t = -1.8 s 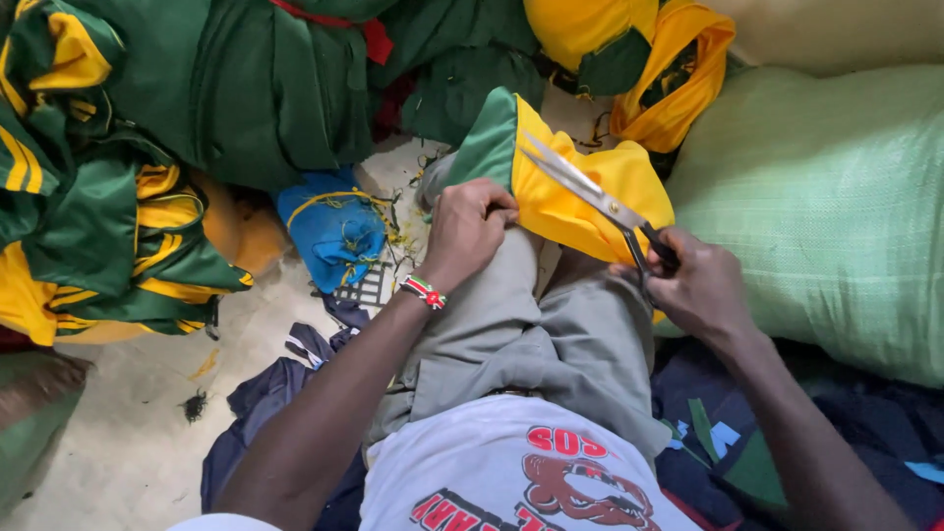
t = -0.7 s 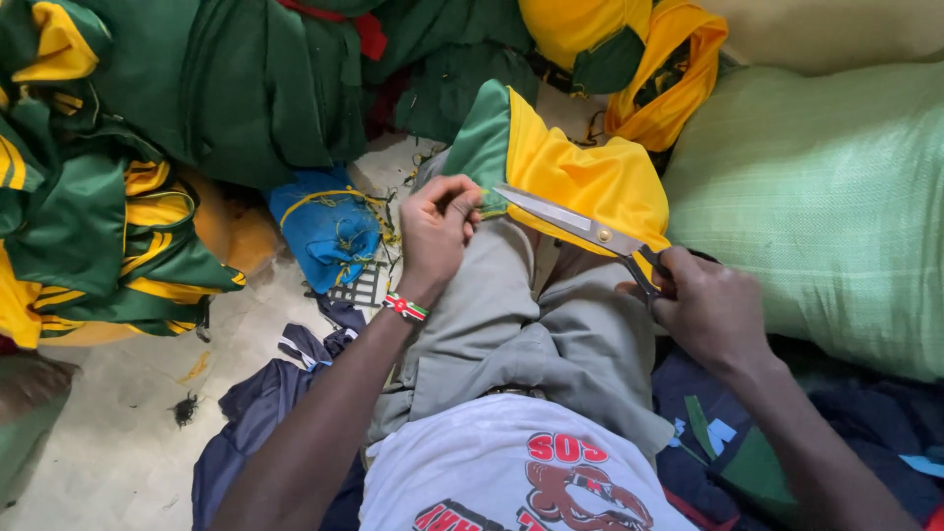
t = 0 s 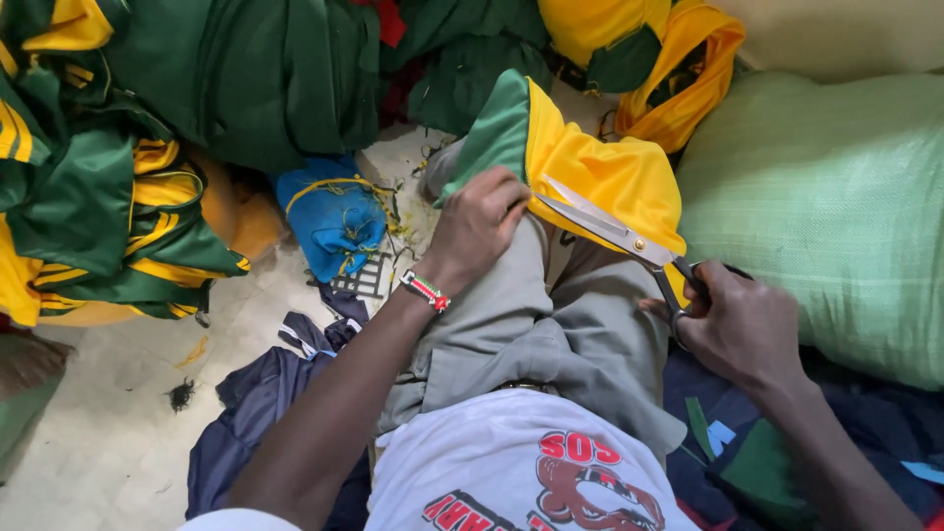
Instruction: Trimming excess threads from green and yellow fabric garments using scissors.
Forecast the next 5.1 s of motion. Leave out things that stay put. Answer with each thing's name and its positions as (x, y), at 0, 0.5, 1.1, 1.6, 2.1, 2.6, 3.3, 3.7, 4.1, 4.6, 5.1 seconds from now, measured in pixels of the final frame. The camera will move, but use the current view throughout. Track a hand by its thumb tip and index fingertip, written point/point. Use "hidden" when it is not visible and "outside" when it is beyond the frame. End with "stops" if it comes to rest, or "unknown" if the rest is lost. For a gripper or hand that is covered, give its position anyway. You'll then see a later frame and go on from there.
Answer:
large black-handled scissors: (639, 245) (617, 246) (594, 236) (611, 210) (660, 219) (642, 234) (640, 229) (648, 230) (590, 229) (590, 229) (605, 234)
green and yellow shirt: (575, 165) (574, 171) (577, 168) (568, 170) (583, 171) (594, 178) (603, 192) (596, 191) stops
left hand: (521, 207)/(525, 199) (507, 202)/(515, 196) (520, 195)/(512, 199) (424, 210)/(418, 224) (461, 180)/(463, 171) (484, 143)/(467, 150) (553, 155)/(520, 182) (513, 125)/(534, 141) (455, 159)/(455, 144) (484, 198)/(489, 205) (475, 206)/(477, 207)
right hand: (668, 303)/(702, 298) (632, 285)/(694, 286) (651, 261)/(666, 272) (649, 275)/(662, 259) (674, 300)/(685, 300) (643, 311)/(664, 309) (642, 310)/(661, 308) (642, 307)/(665, 306) (593, 298)/(639, 295) (595, 300)/(638, 293) (653, 305)/(684, 271)

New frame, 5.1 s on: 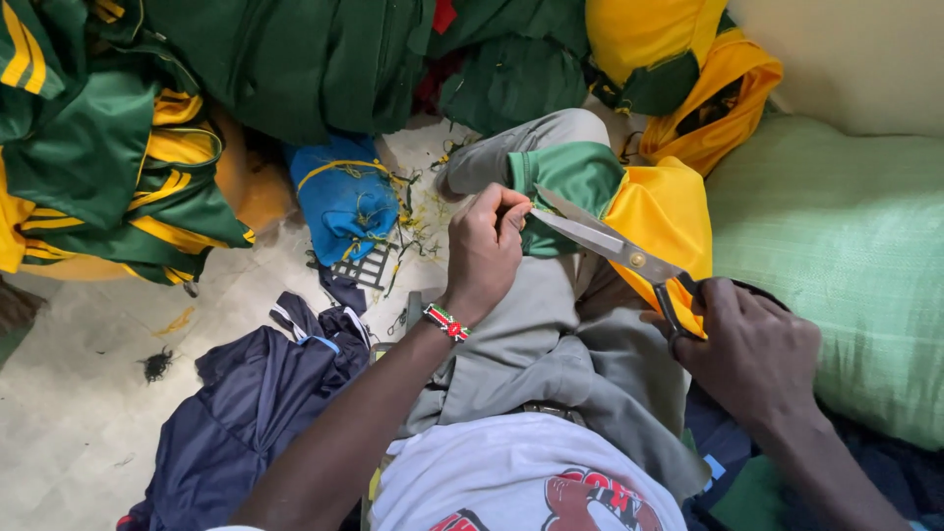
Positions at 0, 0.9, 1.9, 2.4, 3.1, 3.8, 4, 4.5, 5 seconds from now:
large black-handled scissors: (636, 258) (599, 230) (620, 248) (648, 249) (627, 243) (626, 206) (604, 186) (532, 152) (508, 150)
left hand: (521, 212)/(523, 213) (525, 205)/(531, 213) (498, 224)/(517, 219) (515, 204)/(521, 204) (505, 205)/(511, 200) (485, 190)/(495, 195) (449, 193)/(459, 196) (403, 223)/(410, 216) (453, 193)/(479, 182)
right hand: (675, 335)/(712, 305) (653, 295)/(668, 279) (681, 295)/(698, 278) (660, 315)/(717, 292) (655, 298)/(706, 285) (655, 277)/(660, 271) (623, 259)/(629, 258) (526, 227)/(558, 232) (514, 235)/(537, 227)

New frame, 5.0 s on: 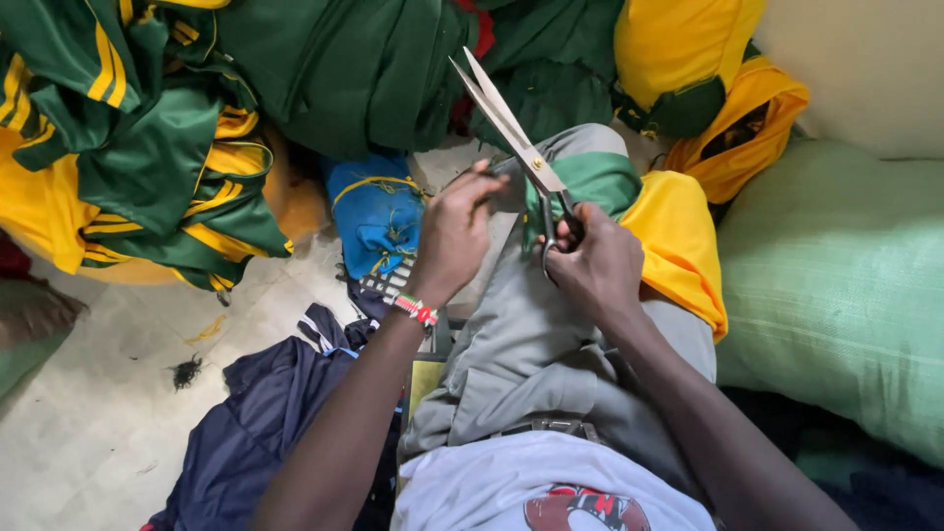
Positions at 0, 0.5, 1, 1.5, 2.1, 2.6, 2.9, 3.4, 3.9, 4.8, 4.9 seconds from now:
large black-handled scissors: (537, 164) (607, 132) (653, 115) (631, 140) (642, 138) (645, 131) (646, 193) (670, 248) (673, 237) (695, 143) (705, 154)
green and yellow shirt: (656, 229) (676, 218) (606, 209) (675, 231) (681, 231) (626, 245) (650, 240) (657, 253) (651, 249) (649, 210) (660, 196)
left hand: (484, 203)/(509, 194) (567, 193)/(581, 179) (561, 166)/(574, 126) (566, 185)/(585, 164) (467, 168)/(481, 135) (550, 210)/(562, 202) (544, 208)/(553, 199) (557, 200)/(559, 194) (523, 187)/(532, 185) (604, 169)/(597, 195) (637, 134)/(631, 177)
right hand: (540, 246)/(563, 240) (559, 217)/(599, 214) (610, 210)/(627, 204) (589, 208)/(608, 220) (592, 211)/(613, 223) (614, 209)/(637, 218) (650, 271)/(695, 265) (705, 319)/(752, 303) (723, 306)/(759, 300) (630, 245)/(666, 249) (637, 245)/(673, 252)

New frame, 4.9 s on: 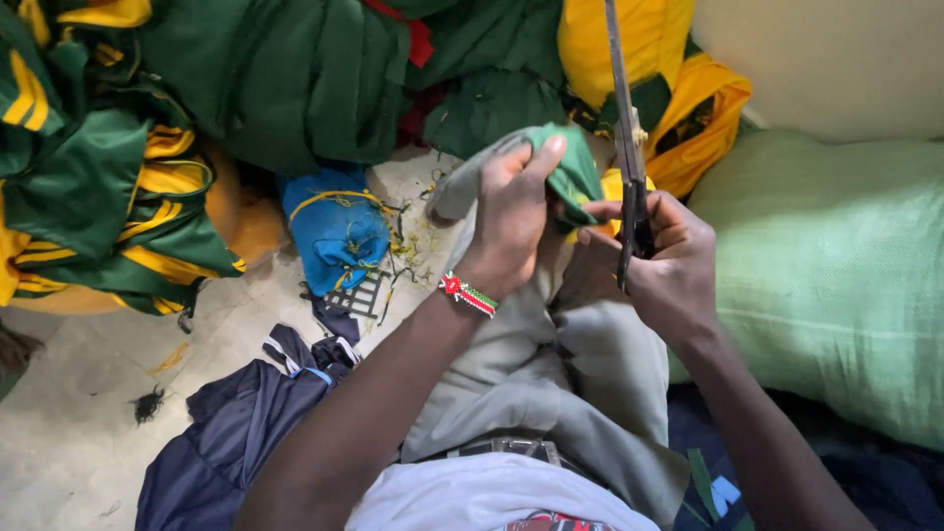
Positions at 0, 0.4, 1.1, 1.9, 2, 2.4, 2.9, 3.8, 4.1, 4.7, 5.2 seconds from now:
large black-handled scissors: (628, 140) (635, 192) (653, 276) (643, 278) (638, 275) (635, 281) (623, 279) (617, 266) (628, 279) (639, 274) (646, 273)
green and yellow shirt: (587, 184) (592, 200) (608, 206) (609, 204) (609, 204) (610, 206) (608, 205) (610, 207) (608, 207) (638, 211) (636, 215)
left hand: (561, 127)/(561, 169) (564, 175)/(549, 143) (567, 231)/(563, 167) (559, 231)/(556, 168) (566, 236)/(557, 171) (556, 239)/(550, 177) (568, 254)/(564, 182) (580, 254)/(566, 195) (567, 209)/(562, 179) (611, 235)/(595, 205) (620, 239)/(607, 194)
right hand: (575, 235)/(611, 239) (614, 273)/(638, 271) (645, 360)/(690, 355) (636, 367)/(679, 355) (630, 363)/(677, 351) (629, 368)/(675, 358) (612, 370)/(663, 351) (615, 352)/(655, 344) (614, 361)/(656, 348) (620, 356)/(663, 343) (620, 356)/(665, 342)

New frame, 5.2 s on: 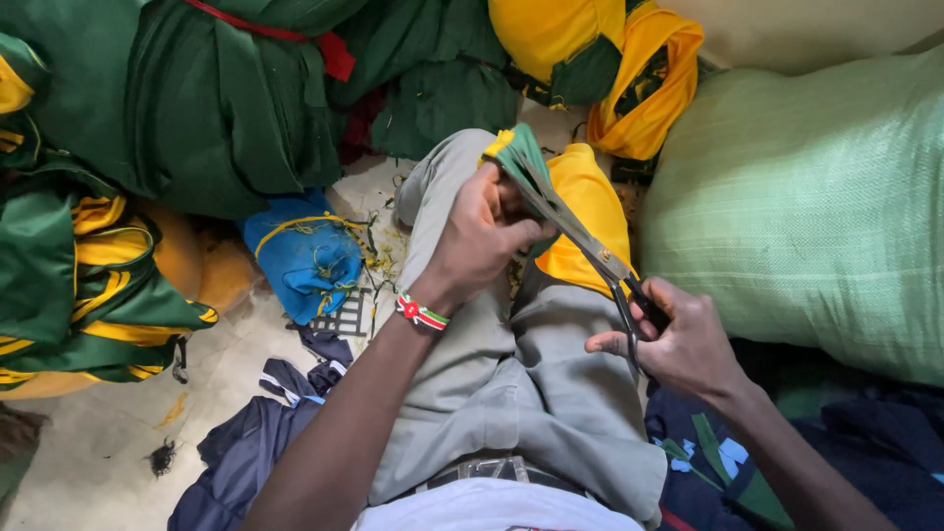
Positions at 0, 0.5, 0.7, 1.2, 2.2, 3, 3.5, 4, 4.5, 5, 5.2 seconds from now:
left hand: (560, 233)/(539, 187) (536, 223)/(503, 158) (545, 235)/(524, 161) (549, 255)/(515, 219) (549, 228)/(528, 189) (537, 210)/(523, 182) (544, 236)/(528, 195) (552, 250)/(519, 222) (527, 210)/(530, 195) (559, 239)/(542, 216) (554, 247)/(535, 227)

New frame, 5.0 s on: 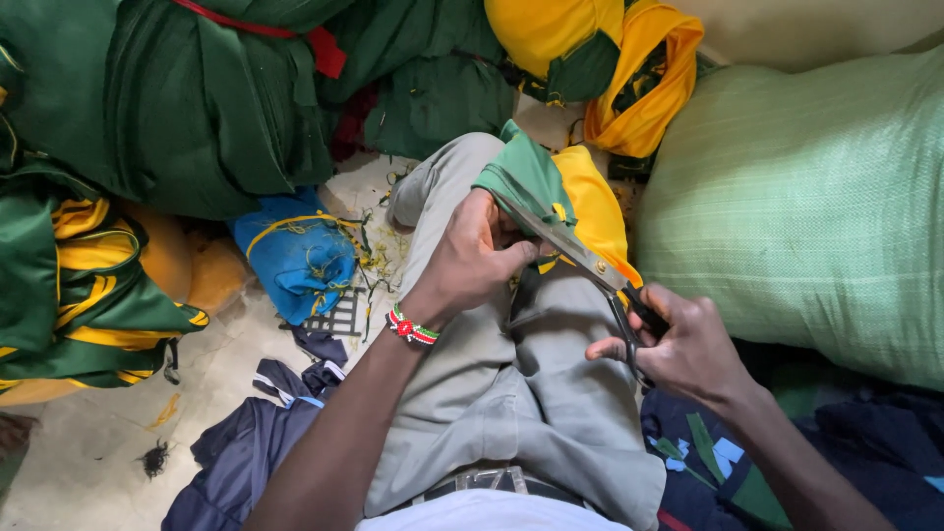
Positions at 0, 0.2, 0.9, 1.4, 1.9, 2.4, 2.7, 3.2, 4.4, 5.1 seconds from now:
large black-handled scissors: (600, 267) (600, 271) (594, 267) (594, 247) (629, 192) (628, 278) (598, 261) (628, 336) (671, 232) (664, 252)
green and yellow shirt: (569, 199) (571, 202) (573, 201) (565, 200) (569, 197) (538, 247) (534, 250) (528, 267) stops
left hand: (558, 242)/(541, 219) (553, 250)/(533, 230) (541, 256)/(508, 247) (527, 244)/(518, 220) (508, 157)/(490, 146) (377, 307)/(371, 331) (476, 183)/(437, 177) (411, 306)/(400, 329) (401, 247)/(396, 272) (398, 251)/(398, 272)
right hand: (590, 355)/(635, 330) (597, 353)/(638, 336) (587, 354)/(637, 325) (608, 328)/(632, 307) (635, 267)/(645, 259) (611, 366)/(637, 352) (591, 343)/(624, 344) (625, 402)/(646, 402) (652, 297)/(677, 301) (653, 324)/(667, 322)

